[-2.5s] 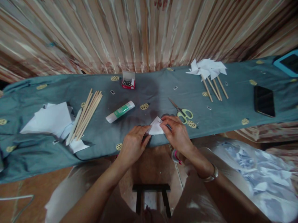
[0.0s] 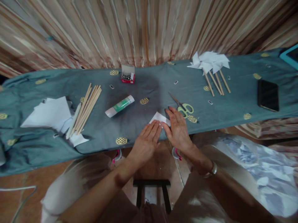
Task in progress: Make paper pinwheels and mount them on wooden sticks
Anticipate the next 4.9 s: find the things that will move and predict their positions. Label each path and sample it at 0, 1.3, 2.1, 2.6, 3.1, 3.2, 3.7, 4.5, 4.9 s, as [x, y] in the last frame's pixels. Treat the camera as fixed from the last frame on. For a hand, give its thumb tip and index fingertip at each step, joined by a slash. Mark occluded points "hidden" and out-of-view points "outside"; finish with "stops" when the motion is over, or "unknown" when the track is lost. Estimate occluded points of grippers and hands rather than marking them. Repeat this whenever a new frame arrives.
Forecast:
white paper square: [159, 120] [158, 124] [163, 118] [160, 121] [157, 127] [155, 125] [153, 125] [152, 125] [150, 124]
left hand: [157, 140]/[161, 127] [152, 132]/[155, 117] [160, 125]/[164, 122] [154, 128]/[154, 129] [149, 134]/[150, 134] [147, 134]/[149, 134] [143, 132]/[146, 130] [143, 135]/[146, 126] [153, 143]/[161, 134]
right hand: [163, 122]/[165, 110] [163, 124]/[164, 124] [172, 120]/[165, 118] [176, 125]/[168, 120] [167, 129]/[162, 128] [166, 130]/[161, 129] [163, 125]/[163, 129] [160, 123]/[159, 124] [159, 122]/[159, 125]

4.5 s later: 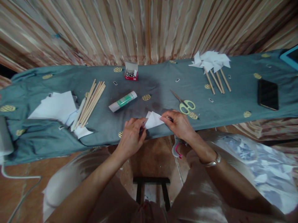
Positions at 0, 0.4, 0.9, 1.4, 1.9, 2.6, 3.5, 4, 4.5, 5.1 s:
white paper square: [153, 120] [152, 119] [151, 119] [151, 118] [151, 118] [153, 118] [153, 120] [154, 123] [150, 114] [144, 106]
left hand: [145, 129]/[148, 121] [154, 137]/[162, 129] [157, 139]/[161, 127] [157, 139]/[160, 125] [157, 139]/[158, 125] [157, 139]/[159, 124] [139, 145]/[141, 133] [140, 130]/[140, 119] [151, 117]/[146, 124] [142, 109]/[141, 111]
right hand: [161, 118]/[160, 119] [161, 117]/[160, 120] [160, 116]/[159, 119] [159, 116]/[159, 118] [158, 115]/[159, 117] [158, 118]/[162, 111] [171, 117]/[165, 114] [165, 123]/[163, 123] [164, 112]/[160, 107] [170, 121]/[166, 129]

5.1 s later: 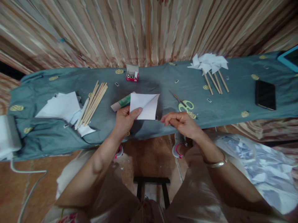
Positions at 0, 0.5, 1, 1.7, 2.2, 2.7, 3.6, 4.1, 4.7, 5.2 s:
white paper square: [144, 106] [151, 104] [148, 97] [139, 90] [145, 89] [154, 99] [145, 96] [142, 95] [139, 92] [148, 97]
green-handled scissors: [182, 104] [181, 104] [174, 103] [157, 114] [156, 112] [169, 108] [149, 116] [143, 120] [139, 119] [148, 122]
left hand: [142, 108]/[141, 110] [149, 106]/[147, 107] [146, 99]/[144, 99] [136, 91]/[136, 93] [144, 93]/[143, 95] [154, 101]/[153, 103] [146, 99]/[147, 103] [142, 98]/[141, 99] [139, 95]/[139, 97] [146, 99]/[145, 102]
right hand: [169, 120]/[165, 127] [184, 110]/[184, 103] [176, 107]/[177, 102] [166, 107]/[157, 112] [170, 101]/[156, 115] [175, 97]/[162, 107] [145, 112]/[147, 113] [134, 120]/[138, 113] [139, 120]/[141, 116] [149, 123]/[147, 123]

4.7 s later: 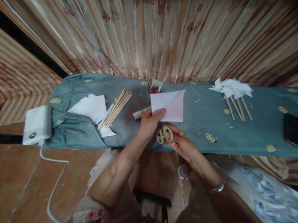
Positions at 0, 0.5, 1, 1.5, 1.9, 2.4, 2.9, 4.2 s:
white paper square: [168, 107] [174, 112] [164, 106] [168, 109] [168, 109] [169, 110] [168, 110] [170, 112]
green-handled scissors: [163, 132] [171, 137] [184, 137] stops
left hand: [168, 110]/[165, 110] [173, 114]/[169, 116] [163, 108]/[160, 109] [165, 111]/[164, 111] [166, 112]/[164, 112] [165, 112]/[163, 113] [165, 112]/[164, 113] [167, 115]/[164, 116]
right hand: [163, 133]/[162, 129] [173, 138]/[168, 137] [188, 147]/[176, 137] [185, 145]/[176, 135] [184, 144]/[176, 136] stops

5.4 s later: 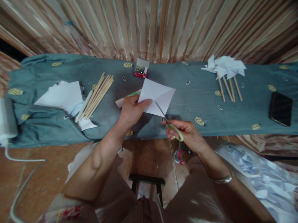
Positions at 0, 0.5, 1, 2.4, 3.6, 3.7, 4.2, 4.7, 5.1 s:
white paper square: [156, 97] [156, 97] [157, 99] [174, 98] [149, 85] [150, 86] [153, 89] stops
green-handled scissors: [169, 125] [168, 125] [199, 107] [192, 99] [165, 122] [165, 122] stops
left hand: [152, 100]/[150, 102] [151, 100]/[149, 101] [153, 102]/[151, 103] [171, 104]/[167, 104] [153, 93]/[152, 92] [154, 93]/[153, 92] [158, 96]/[157, 97] stops
right hand: [166, 130]/[162, 123] [166, 132]/[161, 126] [192, 118]/[188, 109] [178, 105]/[183, 99] [162, 131]/[159, 128] [163, 130]/[159, 127] [164, 128]/[160, 125] stops

